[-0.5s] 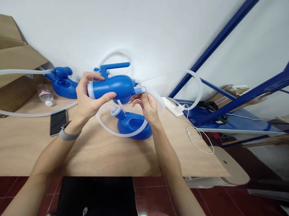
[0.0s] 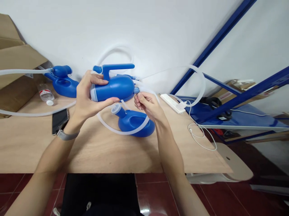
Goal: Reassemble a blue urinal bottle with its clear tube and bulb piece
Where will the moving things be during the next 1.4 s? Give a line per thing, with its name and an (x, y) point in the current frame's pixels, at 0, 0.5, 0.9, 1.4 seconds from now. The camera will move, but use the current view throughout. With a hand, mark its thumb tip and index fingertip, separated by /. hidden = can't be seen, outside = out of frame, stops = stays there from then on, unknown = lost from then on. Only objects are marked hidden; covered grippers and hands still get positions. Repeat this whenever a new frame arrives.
blue bulb piece with handle: (115, 88) (103, 82) (82, 70) (107, 86)
clear flexible tube: (146, 122) (143, 118) (134, 106) (156, 111)
left hand: (120, 102)/(105, 85) (111, 95)/(93, 76) (74, 75)/(63, 58) (104, 86)/(89, 71)
right hand: (137, 92)/(138, 104) (144, 88)/(141, 97) (152, 108)/(145, 106) (168, 109)/(166, 100)

